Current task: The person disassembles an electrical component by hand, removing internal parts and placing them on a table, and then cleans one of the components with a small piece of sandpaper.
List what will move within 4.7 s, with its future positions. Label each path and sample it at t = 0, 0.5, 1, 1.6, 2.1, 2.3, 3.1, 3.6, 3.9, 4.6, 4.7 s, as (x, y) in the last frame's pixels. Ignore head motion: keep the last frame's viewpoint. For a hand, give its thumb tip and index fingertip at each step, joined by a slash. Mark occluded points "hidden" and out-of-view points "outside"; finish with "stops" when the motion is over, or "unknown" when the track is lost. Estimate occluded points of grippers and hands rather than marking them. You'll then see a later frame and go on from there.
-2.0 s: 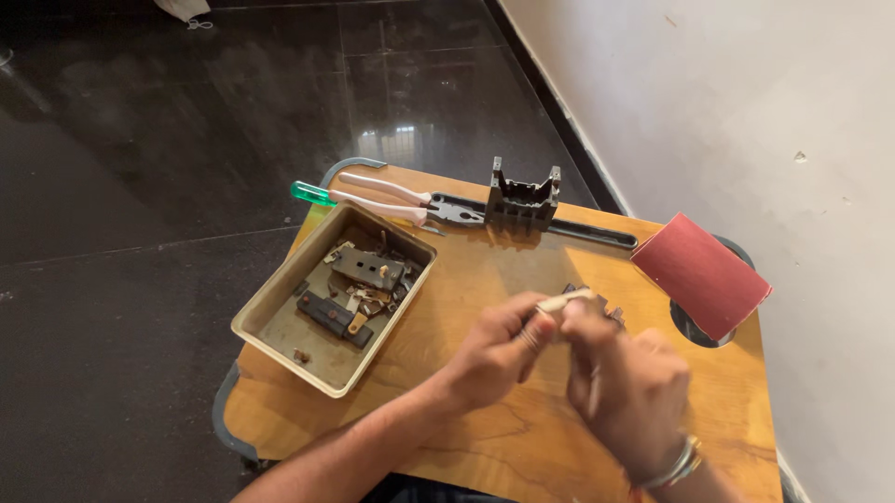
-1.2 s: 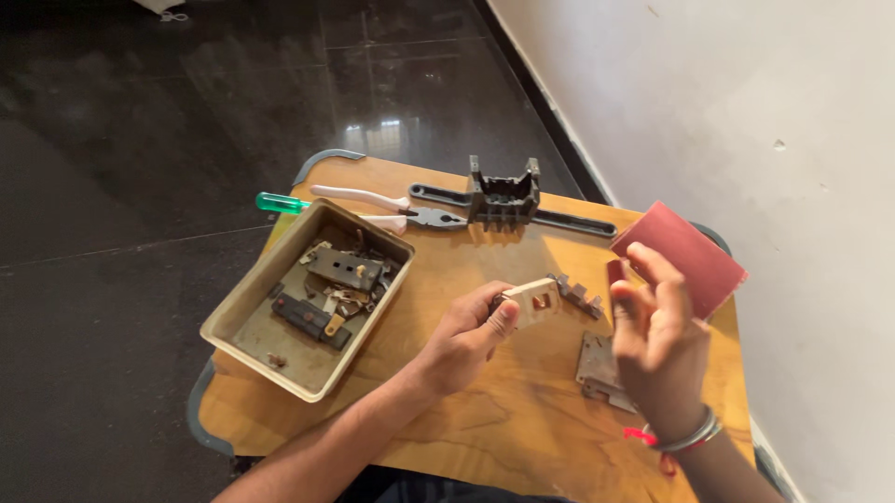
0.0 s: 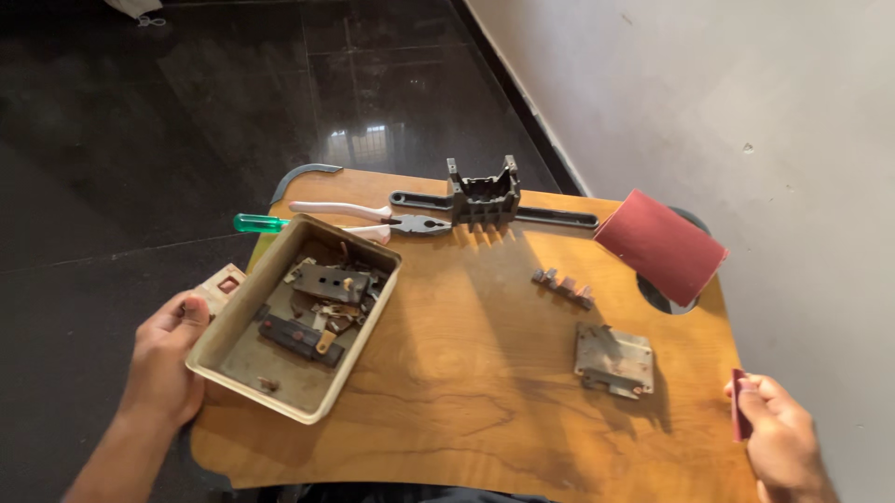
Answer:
beige plastic component with rectangular slot: (220, 291) (225, 292) (450, 326) (518, 317) (516, 307) (515, 307) (512, 314) (512, 311) (513, 310) (509, 300) (508, 299)
small folded piece of red sandpaper: (740, 404) (730, 395) (650, 359) (525, 304) (521, 282) (525, 279) (516, 282) (513, 300) (516, 301) (525, 293) (522, 295)
left hand: (194, 293)/(224, 295) (193, 296)/(230, 299) (401, 332)/(444, 336) (506, 311)/(523, 328) (506, 301)/(521, 312) (507, 307)/(514, 316) (509, 311)/(512, 320) (512, 309)/(516, 327) (509, 312)/(515, 326) (493, 300)/(510, 310) (501, 306)/(514, 311)
right hand: (746, 390)/(729, 393) (736, 377)/(722, 389) (658, 317)/(648, 313) (531, 305)/(549, 295) (523, 286)/(535, 291) (526, 287)/(535, 292) (522, 293)/(528, 292) (525, 303)/(533, 302) (529, 304)/(536, 304) (535, 291)/(546, 295) (527, 295)/(541, 302)

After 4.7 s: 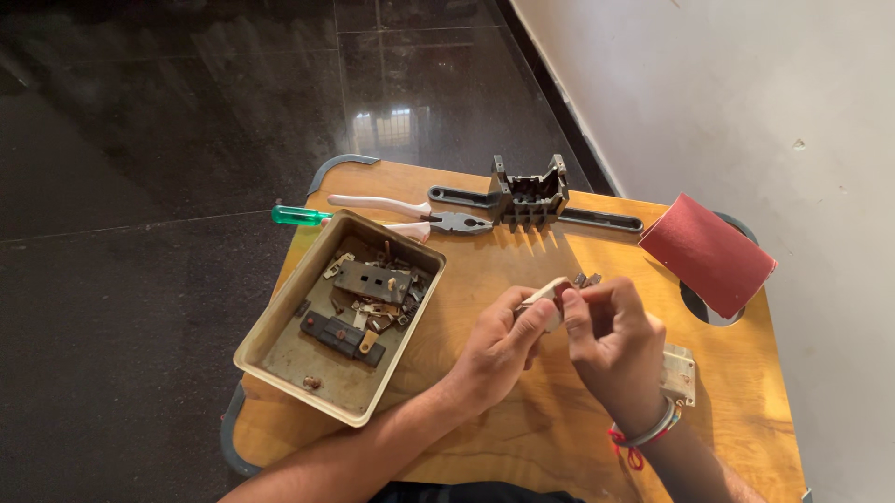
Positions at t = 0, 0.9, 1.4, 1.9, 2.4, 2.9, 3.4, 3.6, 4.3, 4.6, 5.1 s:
small folded piece of red sandpaper: (562, 295) (551, 296) (571, 286) (571, 278) (560, 285) (548, 291) (567, 275) (563, 277) (566, 271) (561, 269) (555, 287)
left hand: (540, 305)/(551, 310) (535, 304)/(537, 314) (548, 312)/(543, 311) (552, 324)/(541, 319) (550, 320)/(535, 322) (542, 309)/(532, 312) (545, 315)/(531, 315) (549, 312)/(536, 314) (550, 313)/(540, 319) (557, 312)/(545, 319) (545, 300)/(539, 310)
right hand: (568, 295)/(581, 302) (560, 291)/(572, 311) (573, 287)/(583, 307) (570, 284)/(581, 301) (564, 286)/(574, 304) (560, 290)/(569, 303) (562, 281)/(573, 301) (565, 278)/(576, 297) (564, 274)/(576, 289) (563, 272)/(576, 288) (568, 279)/(579, 293)

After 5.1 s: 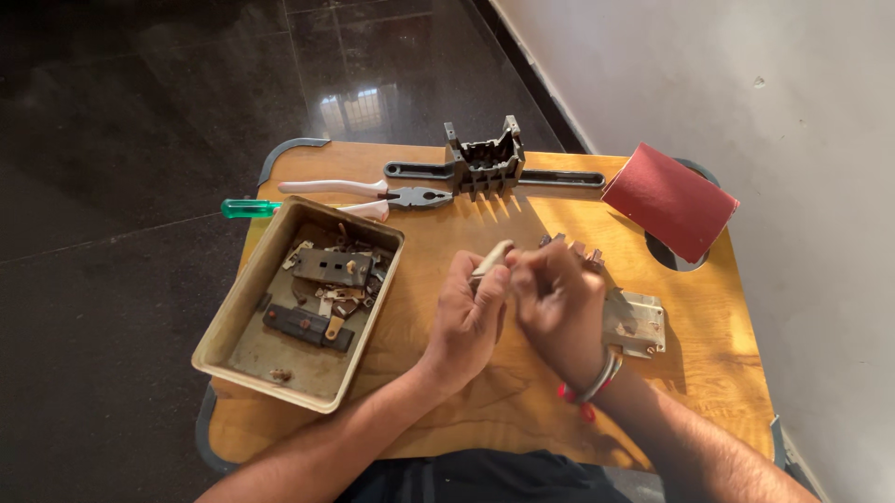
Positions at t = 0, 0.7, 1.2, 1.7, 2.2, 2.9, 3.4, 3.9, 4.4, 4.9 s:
beige plastic component with rectangular slot: (491, 263) (503, 274) (495, 262) (499, 267) (506, 267) (511, 266) (495, 258) (494, 260) (510, 270) (496, 268)
small folded piece of red sandpaper: (510, 258) (527, 240) (512, 252) (514, 246) (526, 242) (532, 234) (510, 262) (571, 258) (530, 239) (518, 259)
left hand: (503, 273)/(500, 284) (518, 291)/(501, 286) (512, 277)/(500, 279) (506, 270)/(499, 285) (513, 272)/(507, 284) (517, 276)/(508, 288) (500, 272)/(495, 281) (483, 259)/(479, 274) (518, 285)/(512, 282) (509, 290)/(501, 284)
right hand: (521, 249)/(534, 262) (531, 241)/(545, 258) (521, 247)/(535, 258) (521, 250)/(531, 256) (525, 252)/(543, 261) (530, 245)/(547, 252) (522, 256)/(537, 266) (580, 223)/(580, 233) (536, 238)/(555, 250) (526, 253)/(545, 266)

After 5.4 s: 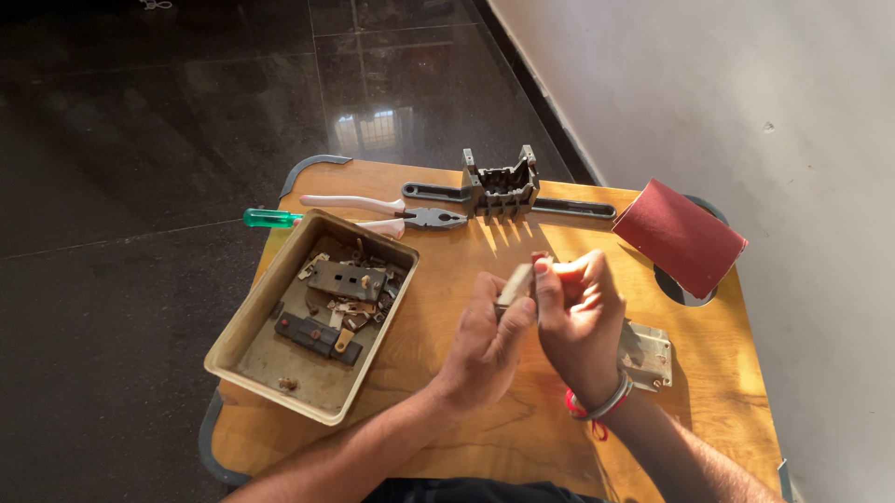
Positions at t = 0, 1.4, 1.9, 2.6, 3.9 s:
small folded piece of red sandpaper: (538, 265) (529, 281) (546, 265) (634, 273) (709, 106)
right hand: (539, 271)/(553, 286) (535, 281)/(548, 287) (547, 275)/(560, 280) (628, 262)/(613, 259) (692, 98)/(709, 91)

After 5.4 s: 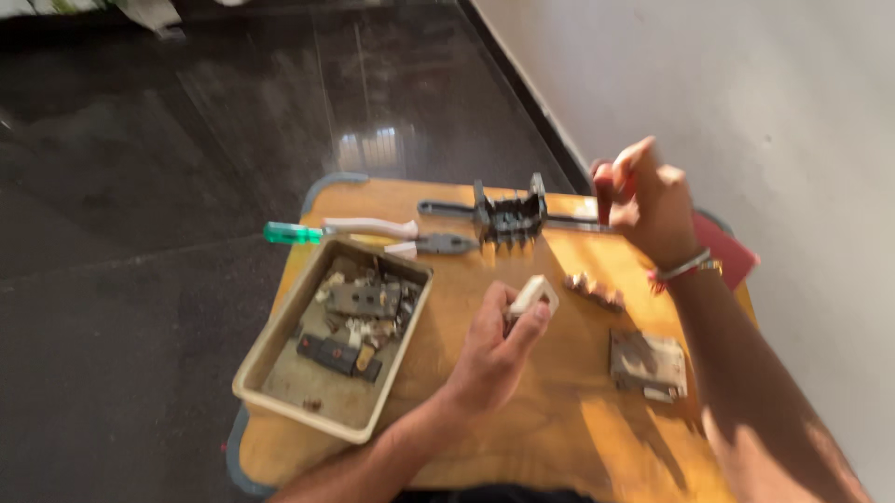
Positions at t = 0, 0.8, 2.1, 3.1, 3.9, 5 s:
beige plastic component with rectangular slot: (531, 300) (531, 301) (535, 306) (521, 289) (516, 287) (512, 303)
small folded piece of red sandpaper: (604, 193) (697, 236) (597, 202) (548, 270) (546, 270) (542, 323)
left hand: (541, 308)/(526, 319) (540, 310)/(527, 318) (546, 312)/(534, 319) (533, 308)/(535, 292) (519, 305)/(525, 298) (524, 308)/(529, 305)
right hand: (600, 181)/(614, 181) (704, 197)/(694, 205) (636, 195)/(621, 200) (564, 292)/(566, 315) (546, 290)/(555, 341) (539, 307)/(531, 278)

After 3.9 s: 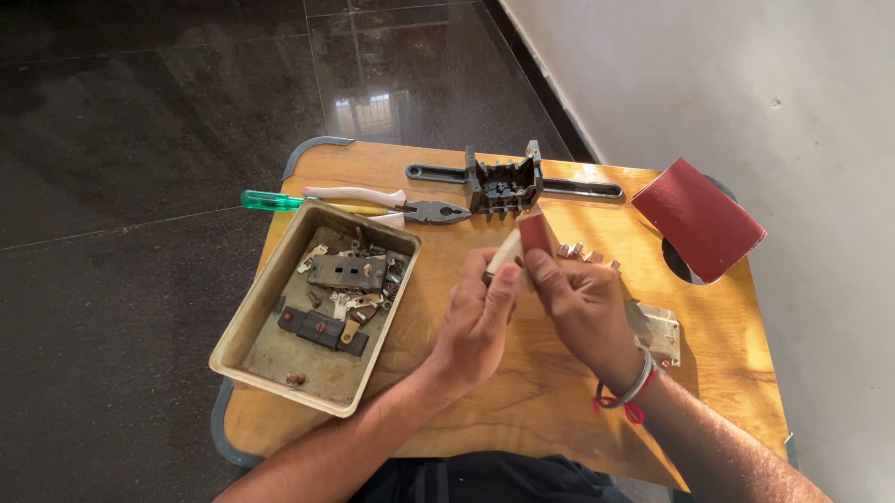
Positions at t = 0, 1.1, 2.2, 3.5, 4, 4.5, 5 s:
beige plastic component with rectangular slot: (505, 256) (501, 272) (504, 267) (521, 279) (524, 284) (505, 278) (511, 273)
small folded piece of red sandpaper: (536, 238) (531, 291) (523, 273) (536, 259) (537, 261) (521, 274) (529, 264)
left hand: (507, 273)/(514, 268) (513, 276)/(519, 274) (510, 275)/(516, 269) (529, 291)/(525, 295) (530, 292)/(529, 297) (516, 281)/(524, 290) (513, 284)/(518, 288)
right hand: (536, 258)/(546, 310) (528, 275)/(520, 245) (525, 261)/(525, 244) (539, 247)/(541, 234) (539, 247)/(539, 234) (528, 266)/(526, 251) (530, 250)/(531, 239)

